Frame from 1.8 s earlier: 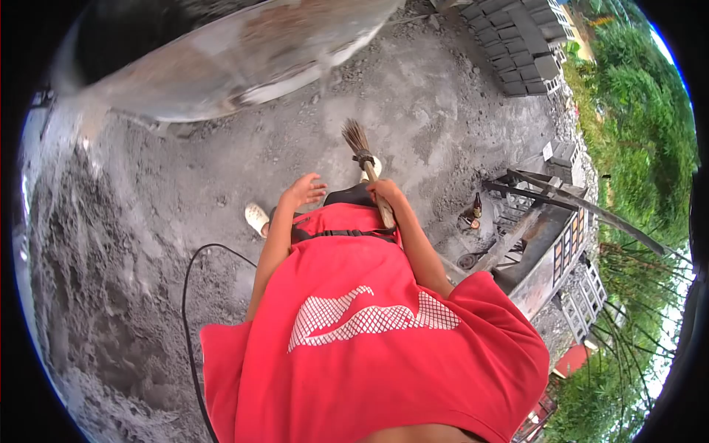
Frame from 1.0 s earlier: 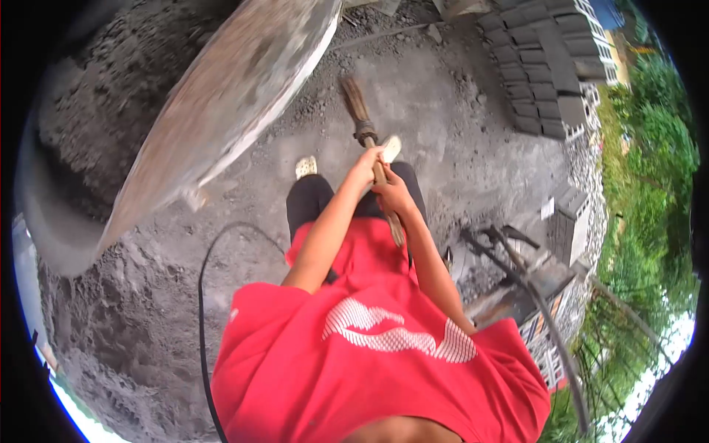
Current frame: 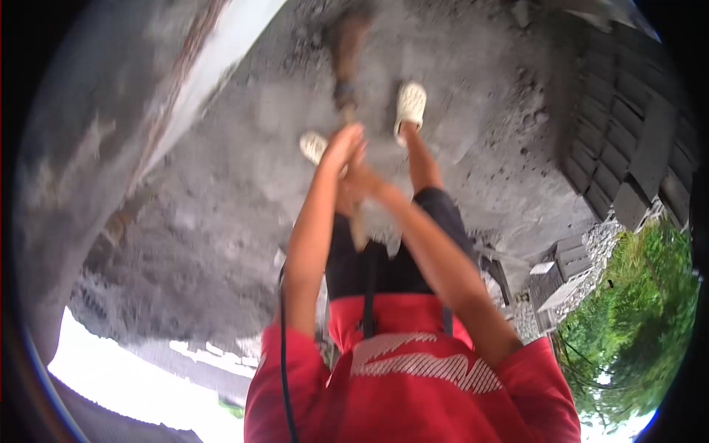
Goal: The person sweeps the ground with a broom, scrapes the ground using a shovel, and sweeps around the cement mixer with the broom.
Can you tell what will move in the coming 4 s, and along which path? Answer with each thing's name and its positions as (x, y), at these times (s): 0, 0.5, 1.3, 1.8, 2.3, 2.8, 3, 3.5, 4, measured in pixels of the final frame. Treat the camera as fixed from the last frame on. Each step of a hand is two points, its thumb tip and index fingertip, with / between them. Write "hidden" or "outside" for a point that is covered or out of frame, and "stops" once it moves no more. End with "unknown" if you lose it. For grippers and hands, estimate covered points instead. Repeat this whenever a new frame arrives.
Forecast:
stick broom with wooden handle: (348, 115) (429, 128) (428, 80) (411, 153) (307, 122) (387, 115) (327, 95) (437, 145) (422, 118)
left hand: (362, 126)/(364, 136) (440, 155)/(436, 158) (426, 101)/(423, 105) (434, 172)/(429, 178) (323, 138)/(321, 147) (396, 139)/(392, 147) (326, 114)/(325, 122) (447, 172)/(440, 180) (429, 138)/(423, 144)
right hand: (344, 190)/(346, 167) (414, 215)/(430, 177) (391, 148)/(427, 121) (446, 230)/(445, 185) (318, 190)/(332, 150) (367, 192)/(397, 158) (309, 158)/(338, 128) (452, 230)/(459, 192) (436, 187)/(440, 157)

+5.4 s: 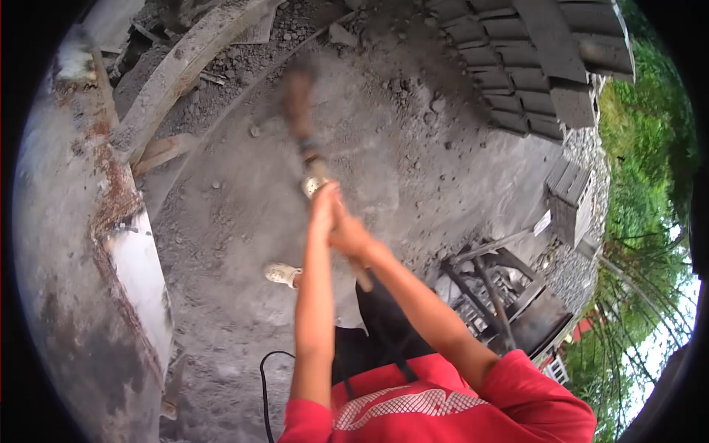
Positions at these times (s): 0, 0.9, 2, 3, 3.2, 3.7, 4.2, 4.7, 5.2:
stick broom with wooden handle: (318, 169) (271, 293) (251, 336) (224, 332) (235, 345) (236, 324) (232, 354) (237, 358) (225, 348)
left hand: (334, 189)/(336, 194) (290, 291)/(296, 296) (263, 338)/(266, 328) (230, 323)/(234, 323) (245, 341)/(248, 337) (250, 317)/(254, 312) (252, 363)/(258, 350) (271, 381)/(270, 373) (249, 370)/(250, 363)
right hand: (332, 243)/(344, 199) (310, 335)/(296, 297) (295, 376)/(274, 349) (246, 346)/(250, 344) (265, 365)/(261, 352) (255, 348)/(254, 339) (255, 364)/(261, 359) (231, 347)/(235, 345) (226, 338)/(228, 337)

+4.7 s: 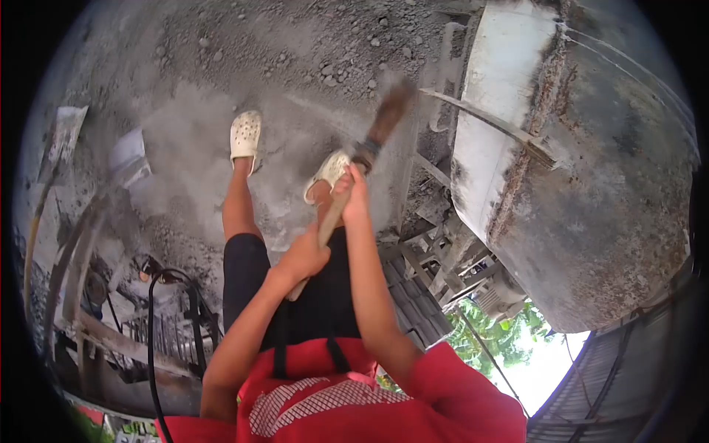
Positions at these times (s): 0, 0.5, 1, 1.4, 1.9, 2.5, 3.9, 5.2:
stick broom with wooden handle: (353, 177) (351, 135) (392, 108) (423, 149) (387, 140) (371, 144) (394, 103) (332, 177)
left hand: (325, 241)/(319, 228) (344, 201)/(336, 192) (390, 170)/(387, 167) (438, 240)/(429, 227) (410, 219)/(398, 208) (393, 220)/(390, 213) (410, 202)/(405, 187) (320, 234)/(315, 233)
right hand: (354, 160)/(349, 164) (344, 130)/(344, 133) (382, 113)/(382, 116) (415, 169)/(416, 168) (383, 179)/(384, 167) (367, 183)/(366, 171) (379, 145)/(384, 136) (316, 181)/(315, 186)

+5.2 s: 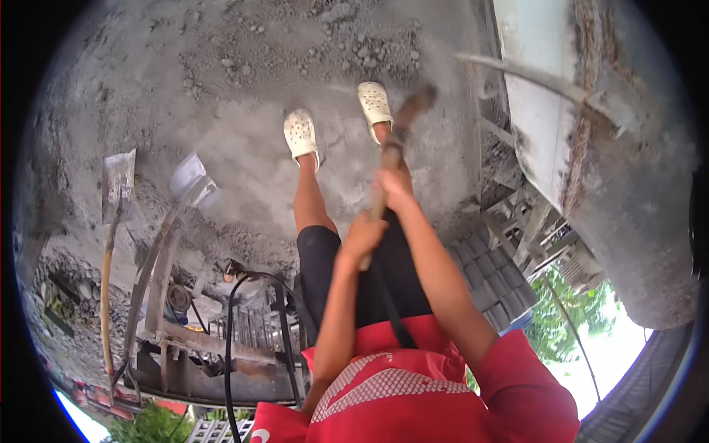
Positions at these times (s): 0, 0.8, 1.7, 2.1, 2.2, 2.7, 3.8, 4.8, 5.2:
stick broom with wooden handle: (388, 164) (395, 139) (331, 145) (426, 210) (448, 180) (294, 220) (393, 280) (383, 294) (344, 306)
left hand: (381, 227)/(377, 226) (388, 210)/(387, 211) (338, 227)/(337, 227) (433, 316)/(428, 307) (432, 274)/(429, 267) (328, 314)/(324, 308) (389, 329)/(388, 329) (376, 332)/(376, 333) (336, 335)/(334, 337)
right hand: (373, 170)/(374, 174) (372, 153)/(374, 159) (320, 159)/(321, 162) (410, 232)/(417, 237) (422, 194)/(425, 201) (283, 250)/(289, 244) (381, 302)/(378, 300) (367, 308)/(364, 302) (327, 303)/(325, 301)

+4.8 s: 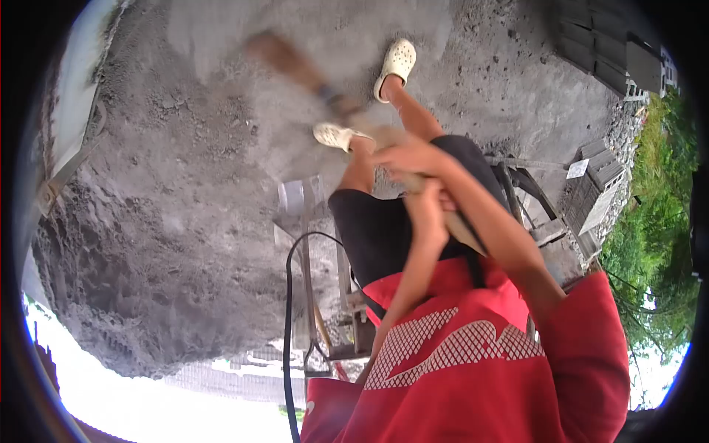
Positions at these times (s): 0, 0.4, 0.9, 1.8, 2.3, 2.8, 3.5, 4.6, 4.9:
stick broom with wooden handle: (366, 126) (421, 165) (356, 206) (299, 232) (300, 208) (331, 140) (230, 163) (139, 206) (109, 186)
left hand: (435, 179)/(438, 182) (428, 215)/(423, 221) (414, 250)/(413, 254) (360, 270)/(359, 279) (329, 253)/(329, 256) (379, 222)/(377, 222) (296, 154)/(295, 162) (135, 230)/(139, 222) (109, 191)/(111, 189)
right hand: (376, 163)/(373, 157) (412, 178)/(414, 175) (361, 236)/(361, 231) (315, 260)/(316, 248) (307, 231)/(309, 229) (339, 185)/(344, 185) (254, 172)/(264, 169) (136, 198)/(137, 181) (112, 180)/(107, 165)

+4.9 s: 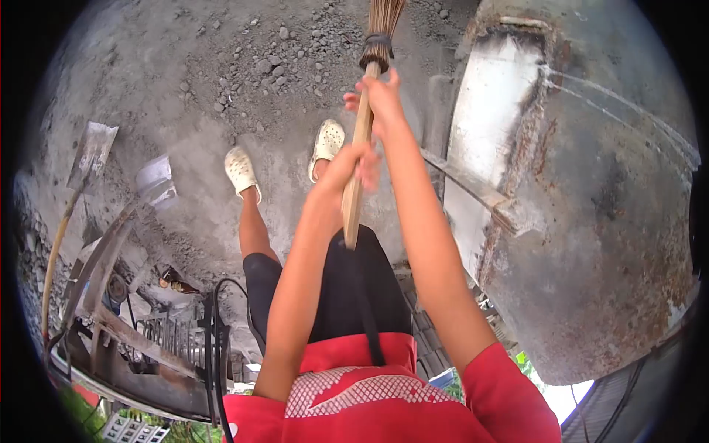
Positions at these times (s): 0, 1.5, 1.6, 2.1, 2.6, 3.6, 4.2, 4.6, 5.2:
stick broom with wooden handle: (370, 80) (275, 210) (279, 170) (252, 228) (370, 169) (300, 175) (335, 215) (274, 211) (352, 259)
left hand: (374, 149)/(371, 146) (281, 311)/(284, 302) (283, 274)/(286, 268) (279, 296)/(276, 293) (370, 243)/(366, 245) (296, 241)/(294, 235) (337, 297)/(333, 290) (274, 275)/(274, 269) (336, 314)/(334, 312)
right hand: (366, 78)/(386, 70) (265, 234)/(276, 238) (269, 192)/(279, 196) (251, 240)/(262, 239) (355, 194)/(356, 195) (298, 139)/(323, 131) (336, 184)/(355, 176) (267, 196)/(291, 182) (345, 257)/(353, 249)

